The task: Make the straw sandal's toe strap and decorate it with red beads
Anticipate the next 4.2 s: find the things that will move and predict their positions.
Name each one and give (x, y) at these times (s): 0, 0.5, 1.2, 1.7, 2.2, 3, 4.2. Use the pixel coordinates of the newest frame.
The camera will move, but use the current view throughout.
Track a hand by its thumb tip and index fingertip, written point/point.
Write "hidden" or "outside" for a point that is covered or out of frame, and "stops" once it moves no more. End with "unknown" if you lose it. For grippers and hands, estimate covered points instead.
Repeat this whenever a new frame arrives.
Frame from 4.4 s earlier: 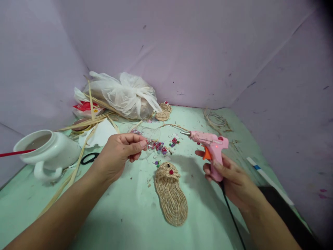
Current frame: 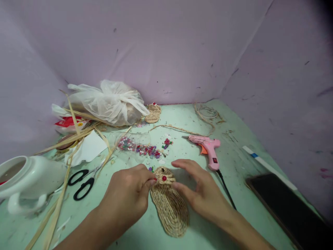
left hand: (152, 179)/(156, 186) (151, 178)/(156, 182) (150, 182)/(157, 182) (151, 182)/(160, 183) (154, 176)/(158, 182) (156, 176)/(159, 182) (130, 171)/(134, 175)
right hand: (175, 181)/(172, 165) (168, 187)/(163, 173) (168, 187)/(163, 173) (171, 182)/(161, 173) (170, 183)/(162, 173) (170, 183)/(161, 174) (169, 142)/(167, 144)

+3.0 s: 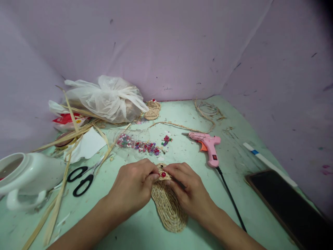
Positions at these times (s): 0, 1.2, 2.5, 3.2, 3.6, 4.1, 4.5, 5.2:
pink hot glue gun: (208, 142) (208, 142) (208, 142) (214, 139) (213, 160) (221, 181) (213, 182) (213, 182)
red bead: hidden (165, 139) (166, 176) (142, 154) (143, 164) stops
left hand: (154, 173)/(158, 179) (129, 168)/(132, 171) (165, 177)/(179, 179) (142, 159)/(141, 157) (144, 167)/(142, 166) stops
right hand: (169, 179)/(160, 171) (168, 139)/(166, 141) (165, 174)/(168, 183) (206, 152)/(208, 153) (213, 175)/(200, 170) (222, 195)/(208, 196) (216, 197)/(204, 197) (216, 196)/(206, 199)

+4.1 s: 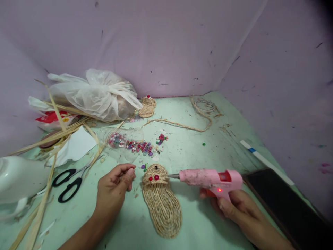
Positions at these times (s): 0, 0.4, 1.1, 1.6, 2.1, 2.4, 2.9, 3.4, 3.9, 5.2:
pink hot glue gun: (217, 183) (209, 185) (209, 184) (210, 184) (218, 160) (211, 175) (208, 178) (209, 179) (213, 179) (207, 131)
red bead: (135, 167) (135, 167) (135, 167) (134, 167) (135, 168) (135, 168) (136, 167) (135, 167) (135, 168) (146, 204)
left hand: (136, 169)/(134, 169) (136, 169)/(135, 169) (136, 170)/(135, 169) (135, 170)/(134, 168) (136, 171)/(135, 169) (136, 170)/(135, 169) (137, 170)/(135, 169) (136, 170)/(135, 169) (136, 170)/(135, 169) (147, 200)/(145, 232)
right hand: (218, 199)/(203, 199) (212, 201)/(200, 200) (212, 200)/(201, 202) (214, 201)/(203, 204) (222, 174)/(209, 178) (212, 191)/(201, 190) (211, 192)/(201, 194) (210, 194)/(204, 197) (214, 193)/(208, 191) (154, 205)/(140, 215)

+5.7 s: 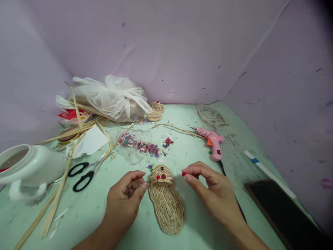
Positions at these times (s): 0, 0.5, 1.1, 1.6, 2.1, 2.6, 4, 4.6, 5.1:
woven straw sandal: (166, 200) (167, 199) (167, 199) (167, 200) (167, 200) (166, 198) (181, 192) (175, 187) (173, 186)
red bead: (158, 177) (158, 177) (158, 177) (158, 177) (158, 177) (158, 177) hidden (163, 182) (164, 183)
red bead: (184, 174) (171, 178) (169, 177) (170, 177) (169, 178) (169, 177) hidden hidden hidden
left hand: (148, 182)/(146, 177) (150, 182)/(150, 175) (150, 181)/(152, 176) (150, 181)/(151, 177) (150, 181)/(152, 176) (149, 181)/(149, 175) (173, 196)/(181, 192) (175, 172)/(176, 173) (176, 172)/(177, 174)
right hand: (184, 174)/(180, 177) (173, 177)/(169, 177) (173, 178)/(166, 175) (175, 176)/(169, 175) (173, 176)/(168, 178) (181, 174)/(177, 170) (181, 200)/(175, 192) (183, 202)/(177, 199) (182, 201)/(176, 201)

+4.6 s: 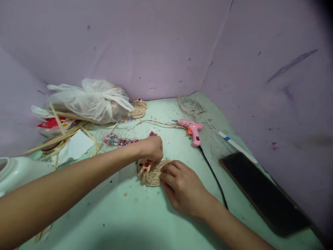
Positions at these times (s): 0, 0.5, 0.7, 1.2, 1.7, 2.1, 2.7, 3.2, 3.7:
red bead: (145, 170) (147, 171) (146, 170) hidden hidden hidden (142, 170) (154, 152) (151, 151)
red bead: hidden hidden hidden hidden hidden hidden (147, 161) (162, 155) (160, 154)
left hand: (157, 160)/(159, 161) (158, 160)/(160, 162) (160, 161)/(161, 164) (160, 164)/(160, 166) (160, 164)/(161, 166) (160, 164)/(161, 168) (136, 150)/(139, 155) (145, 186)/(146, 172) (142, 179)/(148, 180)
right hand: (165, 184)/(160, 182) (164, 183)/(159, 185) (163, 182)/(158, 184) (163, 181)/(158, 182) (163, 182)/(158, 182) (164, 184)/(158, 183) (176, 170)/(167, 163) (174, 174)/(172, 180) (166, 175)/(160, 172)

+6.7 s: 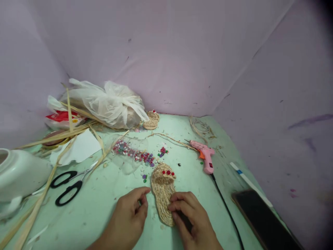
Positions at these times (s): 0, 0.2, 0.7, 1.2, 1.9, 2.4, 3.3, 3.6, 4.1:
woven straw sandal: (165, 194) (165, 194) (165, 194) (165, 195) (167, 208) stops
red bead: (164, 172) (164, 173) (163, 174) (164, 174) (164, 184) (164, 184) (164, 184) (163, 184) (164, 187)
red bead: (173, 174) (173, 175) (173, 176) (172, 175) (174, 186) (174, 186) (174, 186) (173, 186) (174, 190)
left hand: (148, 200)/(152, 192) (149, 198)/(152, 183) (149, 197)/(155, 182) (150, 194)/(152, 183) (140, 186)/(138, 183) (132, 183)/(131, 178) (134, 186)/(138, 188) (146, 204)/(158, 203) (142, 204)/(155, 202)
right hand: (176, 214)/(170, 213) (177, 213)/(170, 214) (177, 212)/(169, 213) (178, 212)/(171, 215) (217, 179)/(212, 177) (212, 162)/(208, 164) (178, 201)/(172, 178) (179, 197)/(172, 182) (189, 179)/(184, 178)

